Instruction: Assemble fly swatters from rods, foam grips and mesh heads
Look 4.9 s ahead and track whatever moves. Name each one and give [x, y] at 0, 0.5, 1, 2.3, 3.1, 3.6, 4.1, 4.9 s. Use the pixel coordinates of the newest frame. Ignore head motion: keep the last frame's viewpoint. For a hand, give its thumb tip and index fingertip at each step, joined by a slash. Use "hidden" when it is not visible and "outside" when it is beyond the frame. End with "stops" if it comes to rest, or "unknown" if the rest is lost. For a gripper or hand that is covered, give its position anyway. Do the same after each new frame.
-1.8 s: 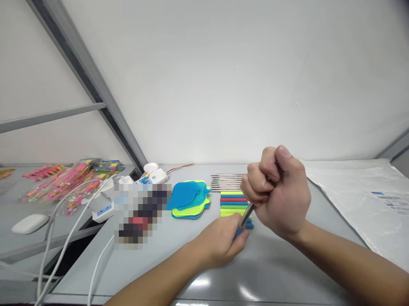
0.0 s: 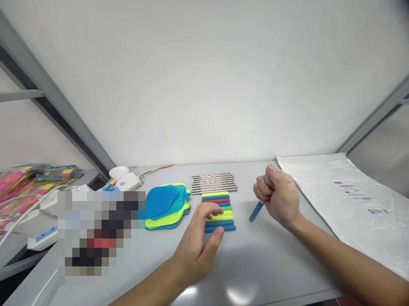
blue foam grip: [257, 211] [253, 212] [254, 220] [227, 219] [190, 251] [194, 251] [198, 262] [198, 265]
telescopic metal rod: hidden hidden hidden hidden [186, 199] [190, 200] [207, 205] [218, 212]
blue mesh swatter head: [160, 201] [160, 201] [160, 201] [160, 201] [160, 205] [165, 178] [207, 169] [231, 175]
left hand: [218, 228]/[222, 213] [217, 225]/[222, 212] [214, 223]/[218, 212] [229, 247]/[212, 258] [186, 198]/[197, 225] [191, 197]/[203, 223] [209, 208]/[221, 220] [218, 216]/[231, 233]
right hand: [269, 167]/[277, 190] [257, 182]/[265, 203] [258, 185]/[266, 204] [231, 157]/[239, 176] [160, 196]/[171, 189] [169, 169]/[180, 175] [220, 170]/[222, 179] [233, 183]/[236, 192]

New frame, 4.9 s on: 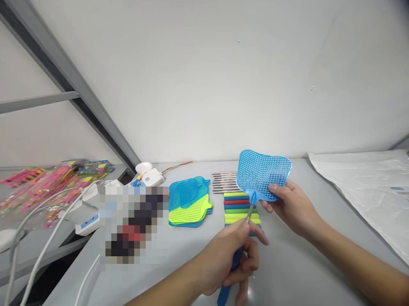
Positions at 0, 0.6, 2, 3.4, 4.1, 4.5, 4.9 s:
blue foam grip: [231, 274] [224, 271] [207, 287] [202, 289] [210, 279] [206, 290] [212, 272]
telescopic metal rod: [249, 216] [244, 224] [240, 231] [242, 232] [248, 218] stops
blue mesh swatter head: [263, 174] [264, 175] [270, 187] [271, 191] [273, 185] stops
left hand: [249, 220]/[266, 241] [242, 220]/[261, 253] [244, 218]/[256, 236] [244, 225]/[250, 248] [245, 222]/[249, 243] [247, 223]/[242, 248] [245, 222]/[245, 246]
right hand: [265, 184]/[268, 194] [266, 185]/[268, 196] [268, 202]/[277, 216] [267, 208]/[282, 223] [264, 188]/[274, 208] [261, 194]/[277, 214] [261, 191]/[272, 208]

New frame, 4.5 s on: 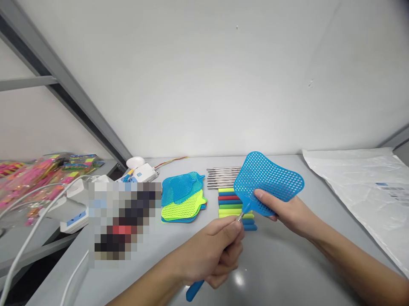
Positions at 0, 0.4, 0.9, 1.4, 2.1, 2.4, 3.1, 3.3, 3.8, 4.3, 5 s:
blue foam grip: [197, 287] [204, 270] [200, 278] outside outside outside outside outside outside outside hidden
telescopic metal rod: [240, 218] [239, 217] [236, 220] [262, 223] [336, 268] [362, 267] [337, 261] [349, 256] [363, 245] [364, 234] [360, 240]
blue mesh swatter head: [267, 183] [264, 182] [262, 182] [297, 175] outside outside outside outside outside outside outside
left hand: [240, 220]/[235, 244] [238, 219]/[238, 242] [237, 212]/[248, 232] [260, 232]/[256, 256] outside outside outside outside outside outside outside
right hand: [255, 191]/[270, 210] [255, 188]/[265, 204] [253, 189]/[263, 204] [294, 175]/[314, 192] [333, 251]/[315, 266] [388, 203]/[366, 221] [321, 249]/[307, 265] [341, 230]/[324, 246] [366, 204]/[340, 215] [357, 201]/[339, 215] [364, 209]/[341, 218]

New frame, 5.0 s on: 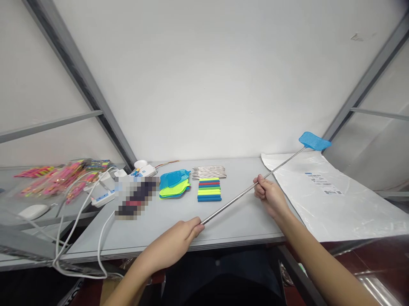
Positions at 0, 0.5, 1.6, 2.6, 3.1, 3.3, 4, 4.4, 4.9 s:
blue foam grip: hidden hidden [188, 220] [191, 220] [185, 220] [189, 220] [188, 218] [197, 215] [201, 213]
telescopic metal rod: [253, 186] [250, 179] [254, 175] [254, 186] [254, 190] [251, 193] [235, 197] [228, 203] [212, 207]
blue mesh swatter head: [314, 142] [308, 131] [317, 130] [302, 152] [306, 156] [300, 161] [273, 169] [258, 180] [232, 187]
left hand: [204, 225]/[198, 238] [193, 225]/[186, 244] [186, 217]/[191, 231] [190, 216]/[195, 230] [184, 215]/[187, 230] [187, 215]/[189, 231] [187, 217]/[189, 229] [197, 214]/[199, 226] [201, 211]/[204, 224]
right hand: [260, 175]/[255, 183] [257, 168]/[252, 176] [247, 171]/[242, 182] [247, 176]/[238, 178] [242, 182]/[231, 183] [232, 186]/[221, 189] [244, 178]/[232, 180] [220, 191]/[204, 195] [217, 195]/[205, 193]

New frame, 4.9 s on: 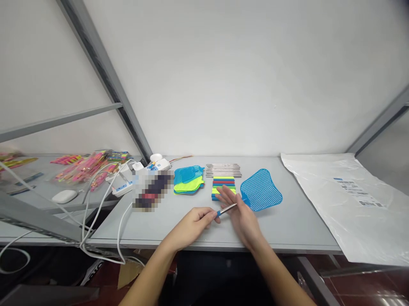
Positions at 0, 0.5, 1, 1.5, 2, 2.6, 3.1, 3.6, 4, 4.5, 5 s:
blue foam grip: [219, 213] [229, 215] [280, 201] hidden hidden hidden [264, 188] stops
telescopic metal rod: [230, 207] [238, 203] [270, 178] [274, 183] hidden hidden hidden hidden hidden hidden hidden
blue mesh swatter head: [261, 190] [267, 181] [263, 154] [264, 165] [257, 162] stops
telescopic metal rod: hidden hidden hidden hidden hidden [208, 164] [216, 141] [250, 158] [250, 168] [256, 168] [239, 165]
left hand: [218, 211]/[220, 224] [228, 210]/[231, 223] [276, 198]/[280, 201] [219, 181]/[222, 183] [204, 175]/[206, 176] [219, 197]/[213, 196] [218, 204]/[215, 201] [224, 195]/[224, 195] [232, 204]/[224, 198] [233, 199]/[235, 204] [233, 200]/[234, 205]
right hand: [236, 195]/[222, 192] [264, 180]/[257, 177] [270, 181]/[267, 188] [273, 183]/[273, 185] [220, 160]/[220, 165] [210, 163]/[212, 165] [219, 142]/[218, 144] [252, 148]/[252, 155] [268, 150]/[260, 165] [276, 146]/[266, 168] [252, 141]/[250, 165]

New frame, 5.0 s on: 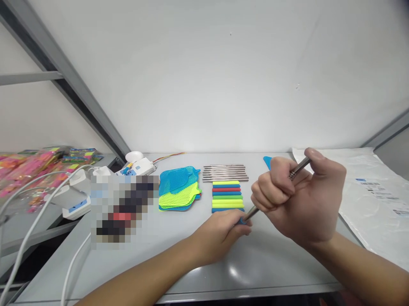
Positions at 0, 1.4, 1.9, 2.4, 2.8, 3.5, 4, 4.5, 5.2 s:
blue foam grip: [242, 221] hidden hidden hidden hidden hidden hidden [224, 229] hidden
telescopic metal rod: [276, 190] [253, 197] [206, 178] [203, 179] [208, 181] [238, 199] [237, 199] [235, 200] [231, 199]
blue mesh swatter head: [178, 179] [178, 179] [178, 179] [178, 184] [178, 156] [259, 160] [260, 164] stops
left hand: [248, 227]/[249, 233] [241, 216]/[238, 237] [212, 193]/[216, 208] [198, 193]/[213, 202] [203, 193]/[215, 206] [237, 208]/[235, 230] [236, 209]/[235, 232] [232, 207]/[230, 228] [230, 210]/[230, 219]
right hand: [308, 143]/[300, 191] [260, 178]/[250, 202] [211, 152]/[207, 160] [171, 186]/[170, 174] [173, 149]/[179, 153] [263, 163]/[263, 173] [264, 165]/[265, 179] [257, 167]/[261, 180] [255, 169]/[261, 185]

